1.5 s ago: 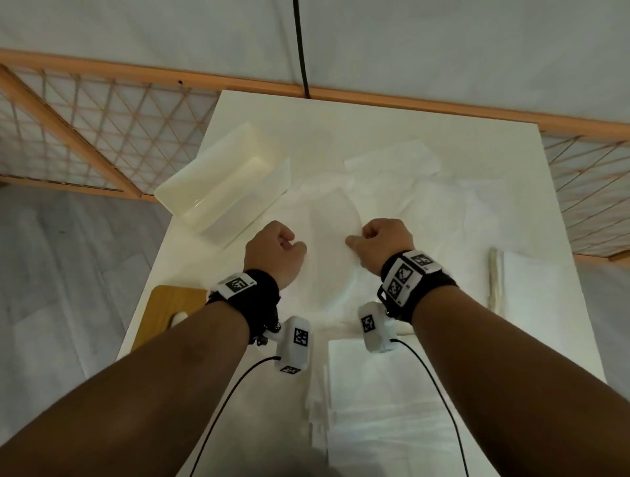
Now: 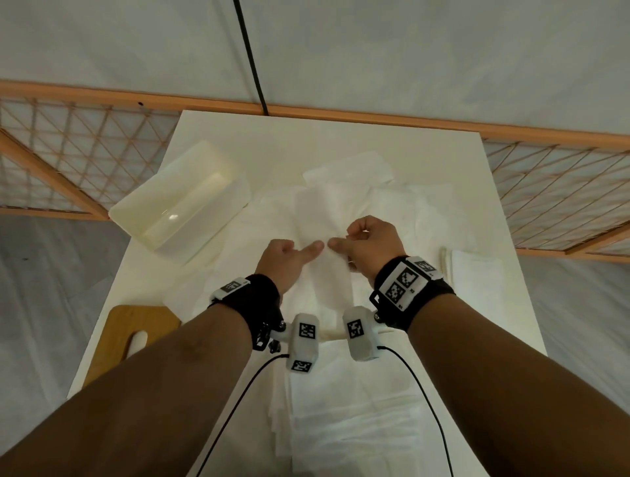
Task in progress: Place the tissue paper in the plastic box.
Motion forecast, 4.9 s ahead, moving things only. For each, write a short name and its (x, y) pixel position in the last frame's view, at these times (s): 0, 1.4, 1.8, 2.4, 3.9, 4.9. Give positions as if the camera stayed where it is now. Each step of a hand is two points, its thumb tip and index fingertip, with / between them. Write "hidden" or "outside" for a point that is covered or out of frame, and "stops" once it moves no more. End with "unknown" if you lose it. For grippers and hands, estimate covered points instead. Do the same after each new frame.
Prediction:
white tissue sheet: hidden (280, 268) (282, 269) (288, 242) (328, 274) (346, 367)
left hand: (320, 241)/(301, 248) (280, 298)/(262, 272) (294, 299)/(272, 273) (319, 262)/(303, 259) (331, 285)/(323, 265) (347, 332)/(328, 310)
right hand: (328, 242)/(346, 235) (293, 256)/(315, 256) (306, 260)/(315, 263) (308, 220)/(313, 237) (345, 245)/(355, 242) (370, 257)/(378, 262)

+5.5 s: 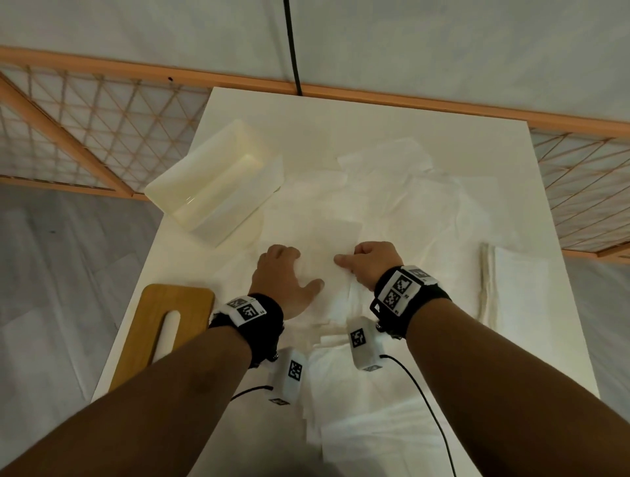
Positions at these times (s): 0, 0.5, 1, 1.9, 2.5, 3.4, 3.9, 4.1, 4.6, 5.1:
white tissue sheet: (320, 261) (330, 254) (309, 249) (373, 277) (368, 357) hidden hidden hidden hidden hidden
white tissue sheet: hidden hidden hidden hidden (352, 249) (319, 233) (351, 252) (345, 250) (344, 253) (382, 340)
left hand: (322, 279)/(298, 255) (315, 222)/(326, 242) (311, 264)/(300, 255) (373, 285)/(370, 268) (375, 322)/(350, 295) (355, 302)/(317, 243) (326, 258)/(319, 243) (318, 261)/(305, 243) (327, 257)/(316, 258) (367, 340)/(374, 317)
right hand: (332, 256)/(352, 264) (326, 227)/(333, 244) (327, 242)/(337, 256) (425, 210)/(409, 243) (387, 251)/(396, 259) (356, 237)/(363, 238) (404, 202)/(400, 229) (388, 219)/(390, 241) (354, 245)/(381, 245) (445, 204)/(448, 228)

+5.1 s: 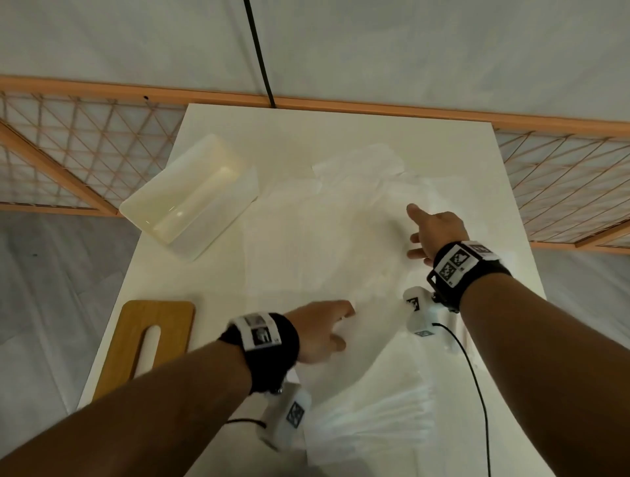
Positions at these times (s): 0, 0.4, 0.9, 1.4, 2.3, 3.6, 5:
white tissue sheet: (359, 339) (342, 364) hidden hidden hidden hidden hidden
white tissue sheet: hidden (308, 253) (308, 254) (291, 253) (306, 245) (334, 366) hidden
white tissue sheet: hidden hidden hidden hidden hidden (297, 241) (264, 255)
left hand: (345, 341)/(352, 318) (356, 338)/(336, 309) (302, 279)/(292, 260) (296, 248)/(287, 252) (306, 238)/(307, 252) (302, 267)/(287, 258) (271, 244)/(260, 258)
right hand: (411, 205)/(417, 227) (342, 254)/(358, 252) (339, 247)/(346, 249) (306, 250)/(309, 252) (311, 239)/(325, 240) (323, 246)/(335, 246) (278, 262)/(285, 261)

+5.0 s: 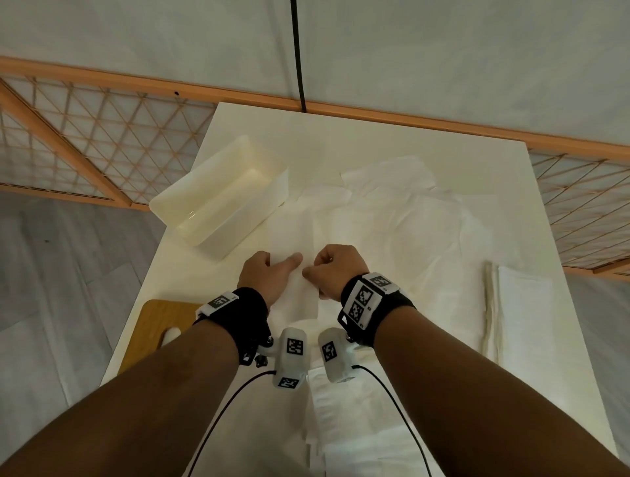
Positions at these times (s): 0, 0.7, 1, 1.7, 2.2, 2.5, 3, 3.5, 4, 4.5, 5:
white tissue sheet: (293, 264) (386, 383) (361, 388) hidden hidden hidden hidden hidden hidden hidden hidden
white tissue sheet: hidden hidden (337, 260) (318, 271) (316, 271) (360, 289) (370, 375) hidden hidden hidden hidden
white tissue sheet: hidden hidden hidden hidden hidden hidden hidden (331, 261) (341, 264) (336, 274) (367, 290)
left hand: (300, 253)/(286, 266) (382, 401)/(381, 346) (368, 325)/(338, 300) (316, 283)/(303, 278) (313, 249)/(302, 267) (351, 282)/(343, 272) (387, 350)/(358, 314) (330, 281)/(315, 269) (317, 236)/(324, 259) (332, 281)/(318, 271) (367, 266)/(367, 260)
right hand: (307, 271)/(314, 271) (403, 256)/(416, 262) (373, 278)/(392, 267) (339, 265)/(349, 269) (325, 259)/(334, 264) (397, 223)/(387, 262) (376, 253)/(391, 252) (357, 249)/(373, 254) (325, 254)/(337, 272) (356, 266)/(368, 267) (391, 233)/(391, 263)

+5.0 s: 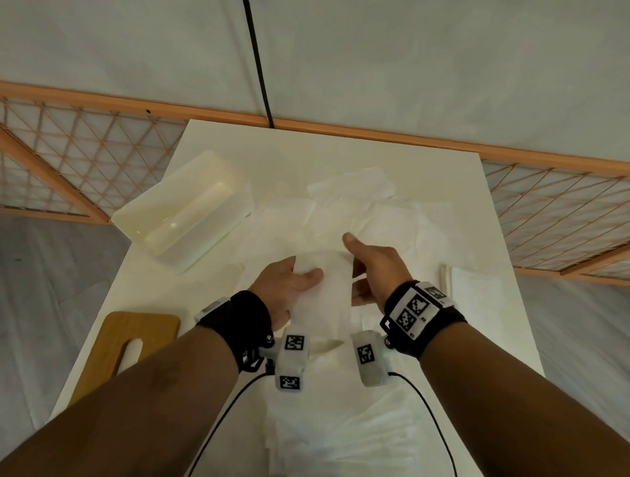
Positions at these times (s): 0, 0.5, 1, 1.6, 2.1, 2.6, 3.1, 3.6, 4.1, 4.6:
white tissue sheet: (323, 293) (339, 375) (312, 390) hidden hidden hidden hidden hidden hidden hidden
white tissue sheet: hidden hidden (301, 273) (297, 271) (285, 257) (276, 268) (280, 264) (349, 339) (327, 385) hidden
left hand: (322, 271)/(325, 266) (341, 380)/(331, 342) (296, 301)/(281, 276) (303, 305)/(290, 280) (304, 277)/(283, 267) (264, 275)/(248, 271) (278, 243)/(276, 264) (354, 351)/(347, 331) (321, 304)/(296, 280) (317, 289)/(301, 261)
right hand: (342, 239)/(344, 267) (343, 261)/(357, 269) (321, 266)/(332, 273) (312, 263)/(347, 252) (288, 240)/(306, 240) (284, 267)/(309, 262) (289, 257)/(297, 263) (408, 233)/(397, 270) (320, 260)/(339, 262) (318, 255)/(329, 258)

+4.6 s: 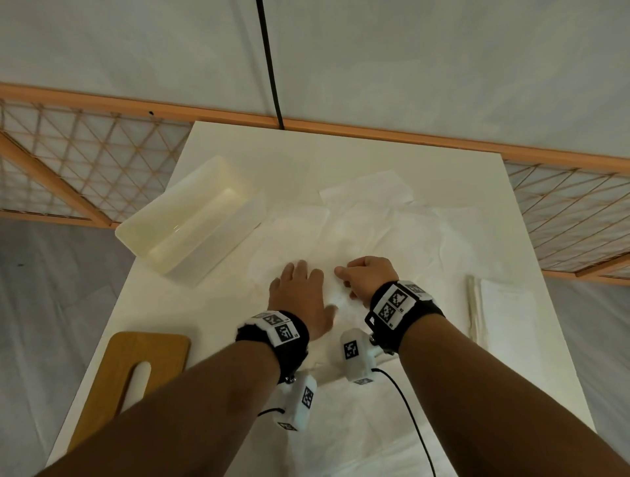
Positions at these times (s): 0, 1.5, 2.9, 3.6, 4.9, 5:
white tissue sheet: (320, 270) (302, 276) (388, 394) hidden hidden hidden
stack of folded white tissues: hidden hidden hidden (355, 352) (377, 297) (356, 319)
left hand: (336, 306)/(318, 274) (285, 294)/(266, 282) (383, 431)/(365, 369) (352, 325)/(347, 307) (358, 274)/(343, 264) (339, 272)/(341, 280)
right hand: (336, 268)/(347, 270) (325, 259)/(337, 273) (420, 347)/(442, 363) (344, 346)/(356, 316) (379, 284)/(393, 261) (361, 300)/(372, 286)

